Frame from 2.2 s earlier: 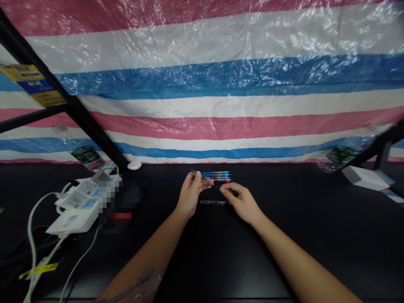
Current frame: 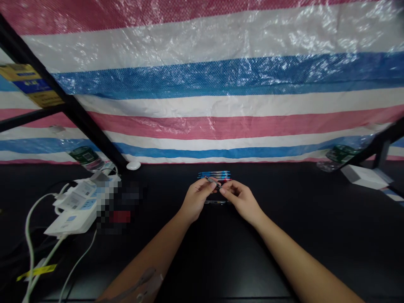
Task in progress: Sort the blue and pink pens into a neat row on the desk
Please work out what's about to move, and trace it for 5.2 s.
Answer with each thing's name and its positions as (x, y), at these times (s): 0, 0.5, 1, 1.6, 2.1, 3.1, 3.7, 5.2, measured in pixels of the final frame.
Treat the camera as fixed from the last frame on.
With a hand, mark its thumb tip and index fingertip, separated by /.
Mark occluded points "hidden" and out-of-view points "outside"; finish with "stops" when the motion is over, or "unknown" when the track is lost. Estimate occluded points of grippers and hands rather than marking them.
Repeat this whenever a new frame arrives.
black and clear pen: (218, 186) (219, 186) (219, 187) (219, 178) (220, 179) (216, 198) stops
pink pen: (221, 180) (221, 180) (221, 180) (221, 180) (221, 180) (221, 180) (213, 182) (214, 184)
left hand: (215, 184)/(217, 181) (215, 183)/(217, 181) (215, 183)/(217, 182) (211, 182)/(209, 176) (212, 183)/(210, 177) (213, 205)/(216, 197) (216, 205)/(219, 199) (200, 172)/(201, 175)
right hand: (220, 189)/(223, 193) (226, 182)/(222, 193) (225, 185)/(222, 195) (241, 173)/(231, 176) (241, 175)/(235, 174) (224, 195)/(223, 198) (227, 184)/(224, 184) (228, 179)/(222, 187)

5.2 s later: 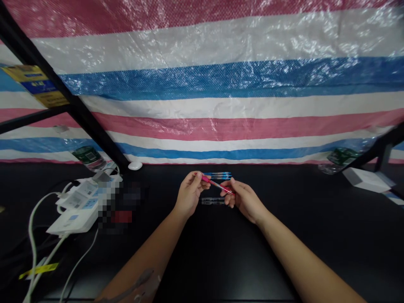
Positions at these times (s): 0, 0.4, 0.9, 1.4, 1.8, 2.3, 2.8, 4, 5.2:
left hand: (201, 173)/(203, 176) (209, 180)/(207, 173) (212, 181)/(210, 179) (215, 185)/(212, 182) (201, 172)/(201, 176) (208, 177)/(206, 178) (204, 174)/(202, 176) (217, 185)/(218, 182) (218, 187)/(220, 185)
right hand: (230, 180)/(223, 188) (225, 187)/(223, 185) (226, 185)/(220, 190) (221, 191)/(220, 185) (223, 188)/(220, 191) (224, 188)/(220, 190) (227, 187)/(228, 184) (222, 190)/(223, 195) (227, 185)/(221, 201)

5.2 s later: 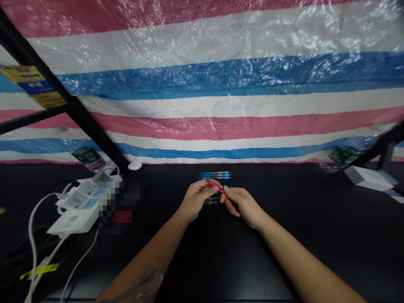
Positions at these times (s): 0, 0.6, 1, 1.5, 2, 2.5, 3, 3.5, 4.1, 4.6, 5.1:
left hand: (218, 187)/(219, 185) (217, 186)/(218, 184) (213, 184)/(211, 180) (214, 185)/(212, 181) (213, 186)/(212, 181) (217, 208)/(219, 194) (219, 207)/(220, 196) (218, 190)/(218, 187) (205, 175)/(208, 172) (206, 177)/(208, 175) (205, 176)/(207, 177)
right hand: (226, 185)/(221, 201) (226, 184)/(223, 193) (243, 174)/(228, 178) (245, 172)/(228, 179) (231, 180)/(227, 181) (226, 191)/(225, 195) (228, 182)/(225, 176) (234, 177)/(232, 179) (233, 179)/(233, 185) (234, 178)/(231, 186) (235, 180)/(232, 189)

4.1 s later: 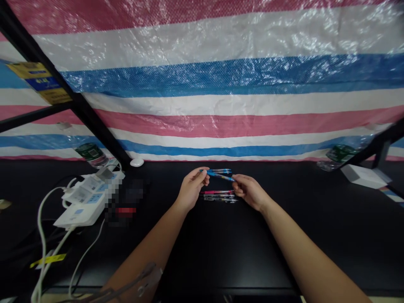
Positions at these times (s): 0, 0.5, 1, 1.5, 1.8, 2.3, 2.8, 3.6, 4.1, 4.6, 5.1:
blue pen: (219, 175) (218, 174) (219, 172) (219, 170) (218, 171) (214, 172) (214, 173) (215, 177) (216, 178) (209, 176) (211, 177)
left hand: (206, 172)/(209, 168) (207, 173)/(208, 172) (206, 172)/(208, 174) (205, 170)/(207, 168) (204, 170)/(207, 169) (200, 169)/(202, 170) (208, 172)/(207, 169) (211, 175)/(210, 176) (213, 176)/(214, 175) (199, 167)/(204, 174) (205, 170)/(205, 172)
right hand: (233, 175)/(233, 182) (234, 175)/(231, 182) (235, 176)/(232, 186) (236, 172)/(229, 181) (234, 173)/(229, 184) (228, 178)/(225, 187) (230, 175)/(225, 181) (226, 179)/(222, 180) (222, 185)/(217, 180) (223, 185)/(219, 182) (223, 185)/(218, 184)

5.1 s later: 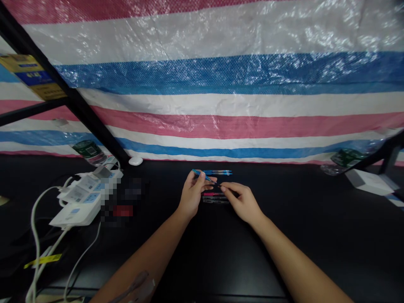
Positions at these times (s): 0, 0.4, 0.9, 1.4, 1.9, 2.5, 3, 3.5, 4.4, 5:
blue pen: (211, 180) (218, 181) (219, 182) (221, 183) (221, 184) (222, 186) (223, 177) (227, 179) (222, 187) (220, 193)
left hand: (205, 172)/(205, 174) (212, 176)/(211, 177) (209, 175)/(208, 176) (216, 181)/(217, 179) (217, 183)/(219, 179) (218, 184)/(220, 182) (209, 177)/(208, 173) (215, 183)/(212, 178) (212, 185)/(213, 184) (219, 205)/(221, 190)
right hand: (223, 188)/(218, 186) (225, 187)/(223, 186) (226, 186)/(225, 186) (223, 188)/(223, 187) (223, 187)/(223, 195) (227, 183)/(223, 197) (242, 173)/(229, 174) (247, 173)/(238, 174) (229, 184)/(227, 187) (232, 177)/(229, 175)

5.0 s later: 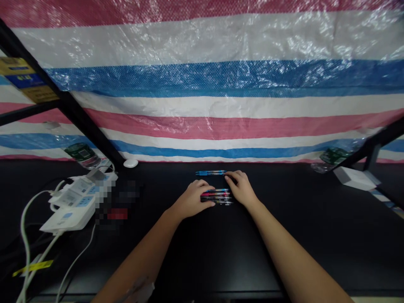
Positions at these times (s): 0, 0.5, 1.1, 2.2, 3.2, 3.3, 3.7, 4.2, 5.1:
left hand: (214, 204)/(216, 190) (215, 205)/(217, 191) (216, 195)/(216, 186) (200, 174)/(200, 170) (206, 179)/(204, 176) (209, 181)/(207, 177) (197, 170)/(196, 174) (208, 178)/(205, 178) (209, 179)/(206, 178)
right hand: (226, 177)/(223, 175) (226, 178)/(223, 172) (230, 173)/(227, 177) (224, 177)/(218, 180) (219, 184)/(216, 181) (217, 186)/(214, 181) (218, 185)/(215, 185) (219, 185)/(214, 185) (219, 184)/(218, 184)

